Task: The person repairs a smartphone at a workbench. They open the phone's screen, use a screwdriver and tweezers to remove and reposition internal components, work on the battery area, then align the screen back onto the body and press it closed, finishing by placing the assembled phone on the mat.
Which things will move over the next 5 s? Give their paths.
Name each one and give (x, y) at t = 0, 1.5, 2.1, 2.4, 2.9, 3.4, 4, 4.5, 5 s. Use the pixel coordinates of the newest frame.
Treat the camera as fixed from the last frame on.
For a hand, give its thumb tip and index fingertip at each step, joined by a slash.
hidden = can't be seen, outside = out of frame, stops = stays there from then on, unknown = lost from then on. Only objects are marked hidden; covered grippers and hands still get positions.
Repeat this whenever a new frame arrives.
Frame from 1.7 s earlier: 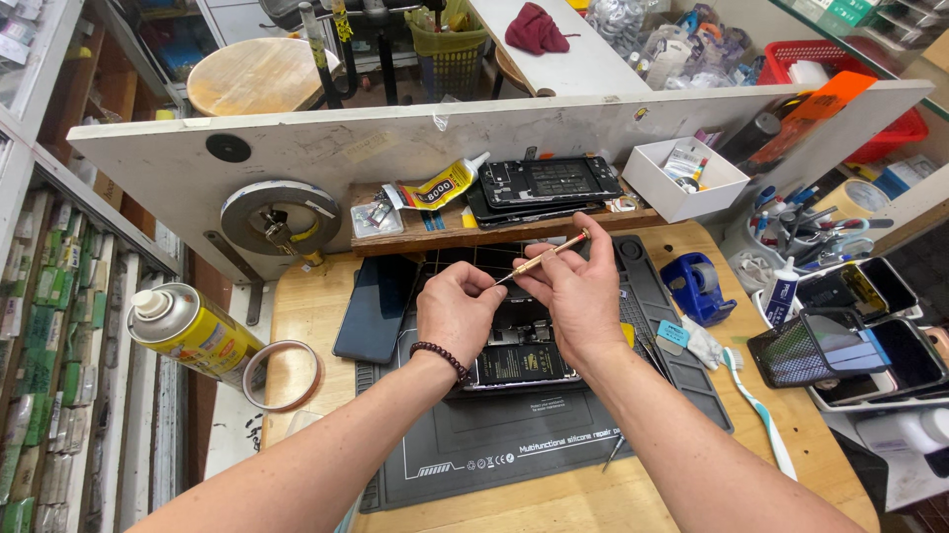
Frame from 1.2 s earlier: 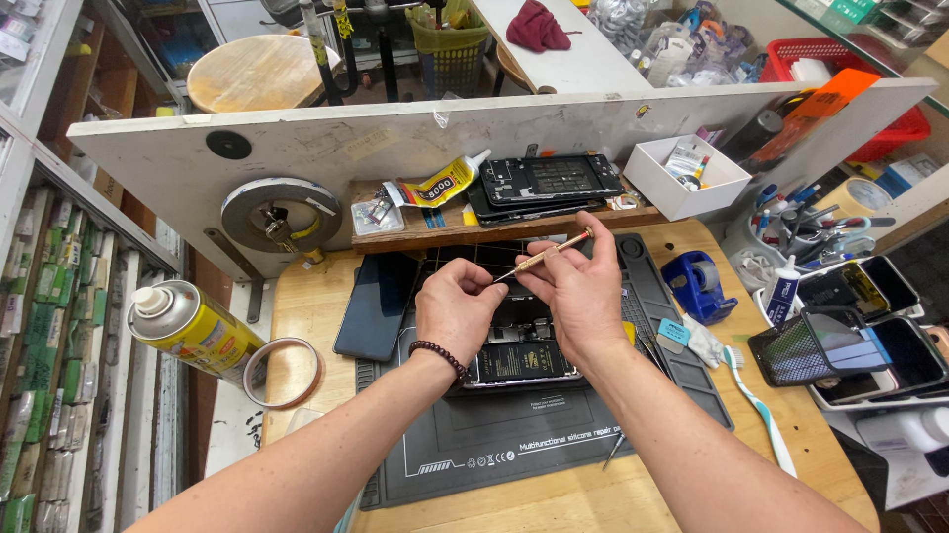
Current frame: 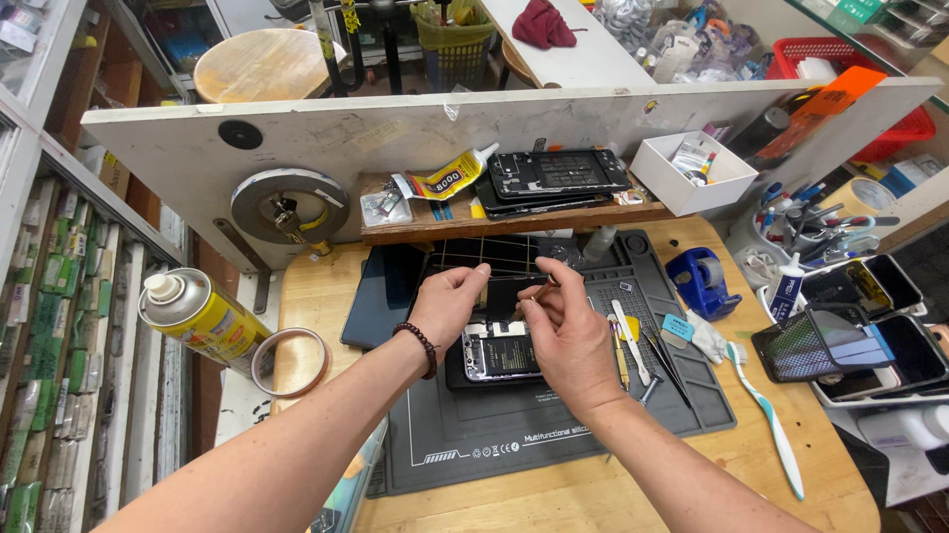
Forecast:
thin gold screwdriver: (538, 292) (514, 303) hidden hidden hidden hidden (626, 361) stops
left hand: (486, 265)/(487, 299) (487, 265)/(486, 300) (488, 266)/(489, 295) (487, 266)/(489, 297) (486, 268)/(487, 300) (486, 269)/(488, 301) (480, 268)/(482, 294) (491, 349)/(484, 326) (478, 394)/(483, 320)
right hand: (528, 305)/(542, 263) (506, 317)/(513, 273) (505, 309)/(500, 278) (502, 310)/(499, 280) (503, 314)/(495, 279) (499, 315)/(492, 280) (640, 340)/(656, 300) (625, 322)/(624, 307) (533, 390)/(506, 331)

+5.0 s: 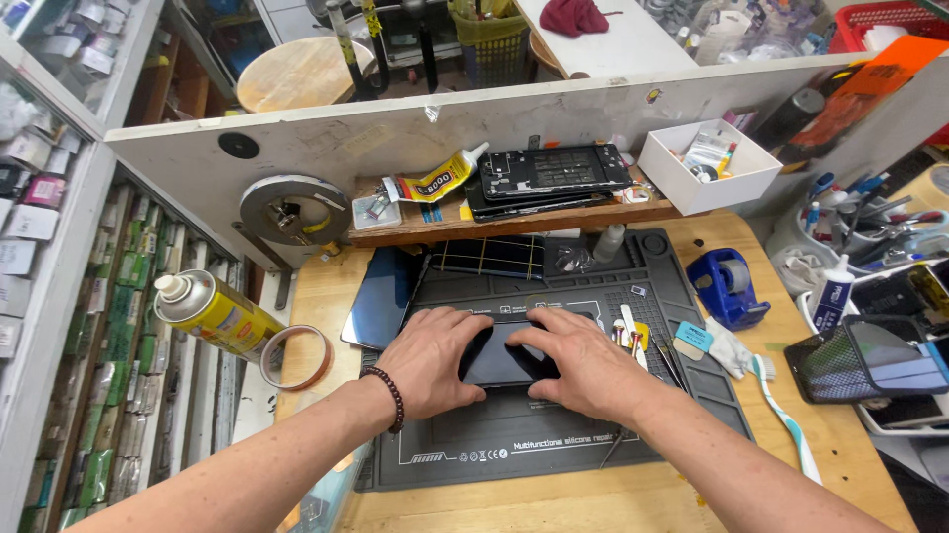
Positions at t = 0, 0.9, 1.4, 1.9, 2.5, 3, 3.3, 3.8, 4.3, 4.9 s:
smartphone with black screen and lilac frame: (501, 357) (458, 331) (461, 332) (467, 328) (479, 335) (496, 368) (495, 370) (513, 310) (519, 335) (513, 319)
left hand: (478, 397)/(486, 322) (392, 231)/(458, 250) (387, 220)/(470, 242) (388, 211)/(478, 241) (460, 248)/(484, 269) (478, 326)/(480, 315) (475, 331)/(477, 319) (475, 313)/(478, 307) (510, 289)/(521, 285) (503, 292)/(522, 284)
right hand: (536, 396)/(510, 335) (443, 407)/(471, 325) (448, 398)/(468, 309) (464, 397)/(482, 306) (468, 405)/(480, 314) (521, 365)/(523, 375) (522, 357)/(522, 365) (542, 297)/(534, 281) (540, 301)/(547, 312) (534, 290)/(519, 292)

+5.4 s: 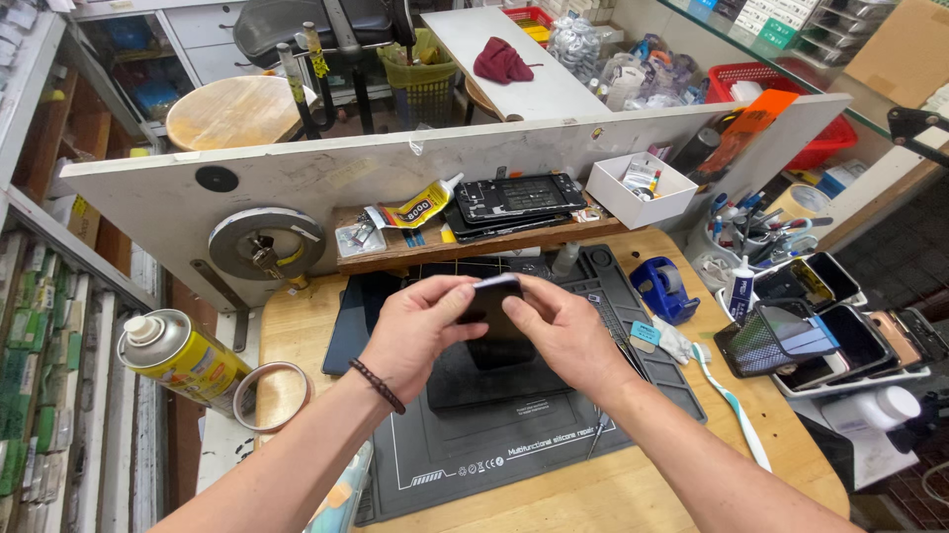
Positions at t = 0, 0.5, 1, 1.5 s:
smartphone with black screen and lilac frame: (495, 318) (495, 353) (497, 349) (498, 339)
left hand: (468, 285)/(483, 281) (471, 301)/(479, 312) (462, 332)/(463, 337) (486, 332)/(495, 334)
right hand: (519, 305)/(509, 293) (511, 340)/(507, 335) (537, 317)/(522, 331) (527, 318)/(517, 329)

